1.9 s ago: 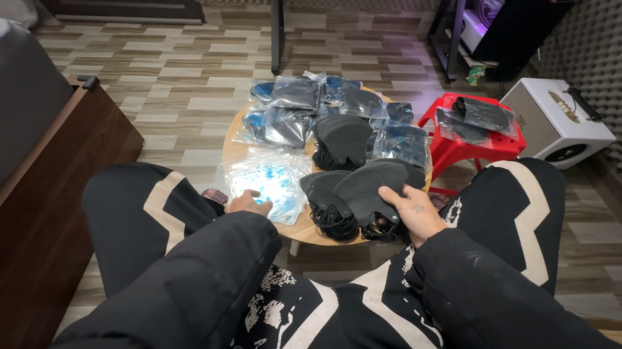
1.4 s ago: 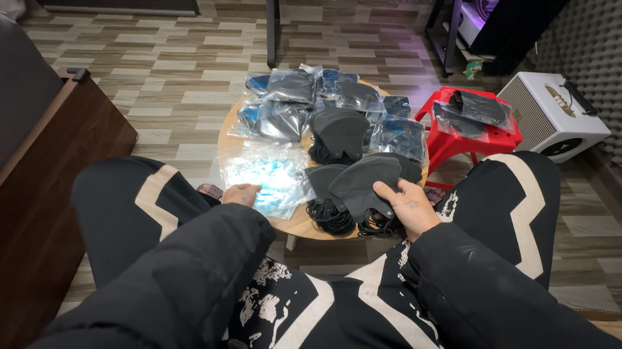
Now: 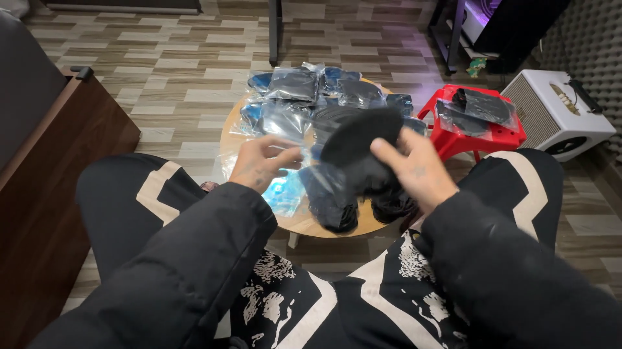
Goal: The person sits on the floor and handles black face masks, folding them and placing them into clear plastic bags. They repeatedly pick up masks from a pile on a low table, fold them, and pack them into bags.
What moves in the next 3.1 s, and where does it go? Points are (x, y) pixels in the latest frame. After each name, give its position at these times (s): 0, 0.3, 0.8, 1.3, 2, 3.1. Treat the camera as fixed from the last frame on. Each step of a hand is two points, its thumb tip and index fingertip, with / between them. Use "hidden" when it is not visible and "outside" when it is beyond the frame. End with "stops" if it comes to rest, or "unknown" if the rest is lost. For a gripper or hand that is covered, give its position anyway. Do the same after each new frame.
thin bunch of black masks: (363, 147) (374, 131) (373, 163) (360, 171) (347, 167) (339, 138)
clear plastic bag: (316, 179) (328, 173) (334, 189) (344, 185) (345, 168) (339, 136)
left hand: (307, 151)/(299, 147) (328, 173)/(321, 158) (340, 190)/(338, 173) (351, 184)/(351, 166) (333, 177)/(326, 164) (341, 145)/(330, 145)
right hand: (369, 140)/(370, 136) (378, 127)/(378, 111) (362, 162)/(359, 155) (364, 185)/(354, 179) (368, 176)/(363, 177) (346, 177)/(347, 181)

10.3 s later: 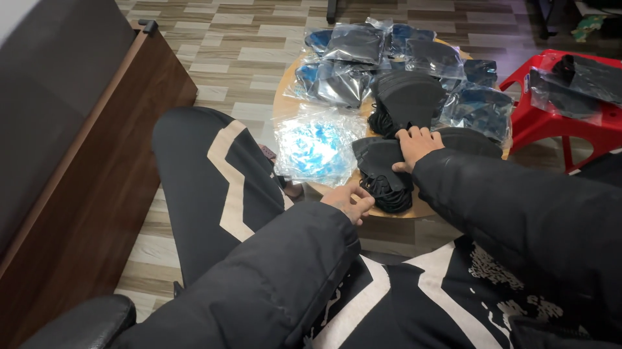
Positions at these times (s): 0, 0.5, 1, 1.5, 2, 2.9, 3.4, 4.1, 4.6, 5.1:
stack of black masks: (383, 172) (383, 173) (382, 176) (381, 179) (383, 186) (382, 177) (387, 171) (386, 179) stops
right hand: (395, 166)/(400, 137) (393, 170)/(400, 141) (398, 170)/(402, 147) (393, 177)/(396, 155) (392, 184)/(397, 167) (391, 173)/(398, 147) (390, 165)/(395, 151) (394, 173)/(402, 150) (394, 176)/(397, 146) (388, 176)/(372, 140)

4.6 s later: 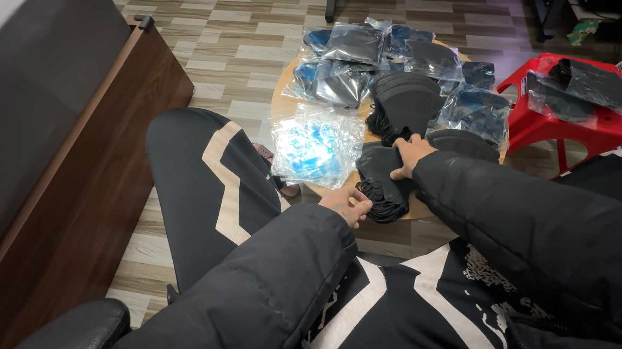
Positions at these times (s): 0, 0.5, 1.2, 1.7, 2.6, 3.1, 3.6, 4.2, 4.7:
stack of black masks: (383, 180) (381, 180) (383, 188) (384, 193) (387, 188) (405, 167) (412, 177) (404, 186) (401, 194)
left hand: (370, 203)/(367, 203) (369, 203)/(365, 204) (370, 203)/(365, 203) (371, 204)/(367, 205) (370, 202)/(366, 202) (412, 159)/(370, 137) (398, 155)/(377, 166) (401, 176)/(375, 166) (413, 176)/(385, 150)
right hand: (391, 176)/(394, 146) (385, 176)/(370, 140) (386, 185)/(378, 147) (384, 192)/(379, 148) (386, 186)/(396, 151) (401, 164)/(415, 144) (407, 155)/(427, 151) (389, 163)/(407, 158) (386, 166)/(405, 164)

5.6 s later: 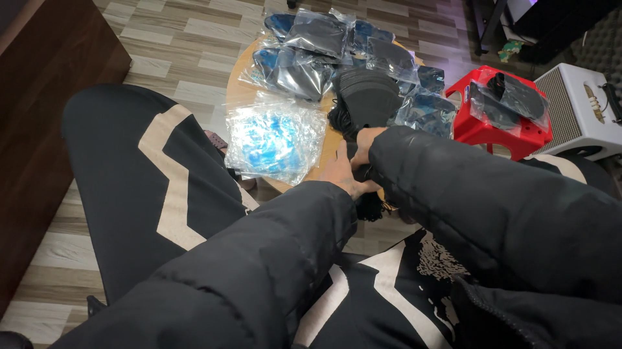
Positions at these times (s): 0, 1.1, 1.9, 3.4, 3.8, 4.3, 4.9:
stack of black masks: (366, 189) (366, 190) (363, 181) (398, 155) (358, 175) (353, 179) (359, 171)
few black masks: hidden hidden hidden hidden hidden (363, 167) (412, 161)
left hand: (379, 185)/(342, 142) (377, 191)/(345, 162) (368, 148)/(343, 157) (377, 116)/(385, 145) (356, 144)/(333, 145) (353, 179)/(321, 161) (330, 178)/(324, 168)
right hand: (388, 181)/(403, 177) (356, 169)/(370, 161) (356, 153)/(361, 141) (393, 92)/(384, 88) (390, 141)/(377, 131) (357, 162)/(362, 148) (395, 137)/(409, 125)

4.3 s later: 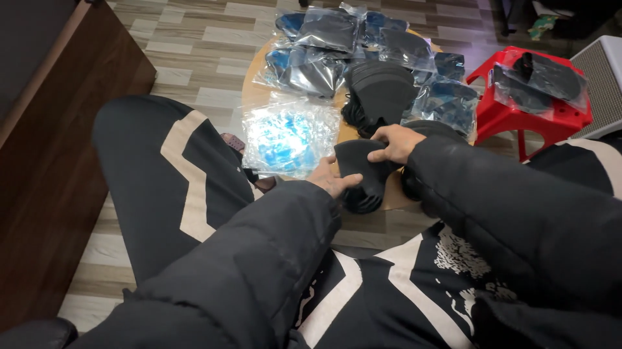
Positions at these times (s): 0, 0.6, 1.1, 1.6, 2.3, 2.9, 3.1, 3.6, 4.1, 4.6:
thick stack of black masks: (428, 145) (428, 145) (428, 145) (435, 155) (444, 156) (429, 161) (429, 159) hidden (409, 130) (419, 118)
few black masks: (374, 160) (426, 151) (422, 148) hidden hidden hidden hidden hidden hidden hidden
left hand: (364, 173)/(331, 157) (341, 173)/(335, 164) (333, 178)/(328, 170) (334, 182)/(329, 176) (337, 184)/(332, 179) (340, 180)/(334, 177) (340, 181)/(334, 178) (396, 121)/(370, 126) (389, 85)/(409, 99) (397, 67)/(425, 81)
right hand: (368, 155)/(373, 141) (406, 127)/(421, 114) (418, 150)/(438, 126) (414, 156)/(436, 134) (419, 156)/(447, 145) (427, 147)/(448, 130) (429, 149)/(449, 133) (440, 135)/(443, 114) (425, 49)/(399, 66) (480, 21)/(435, 37)

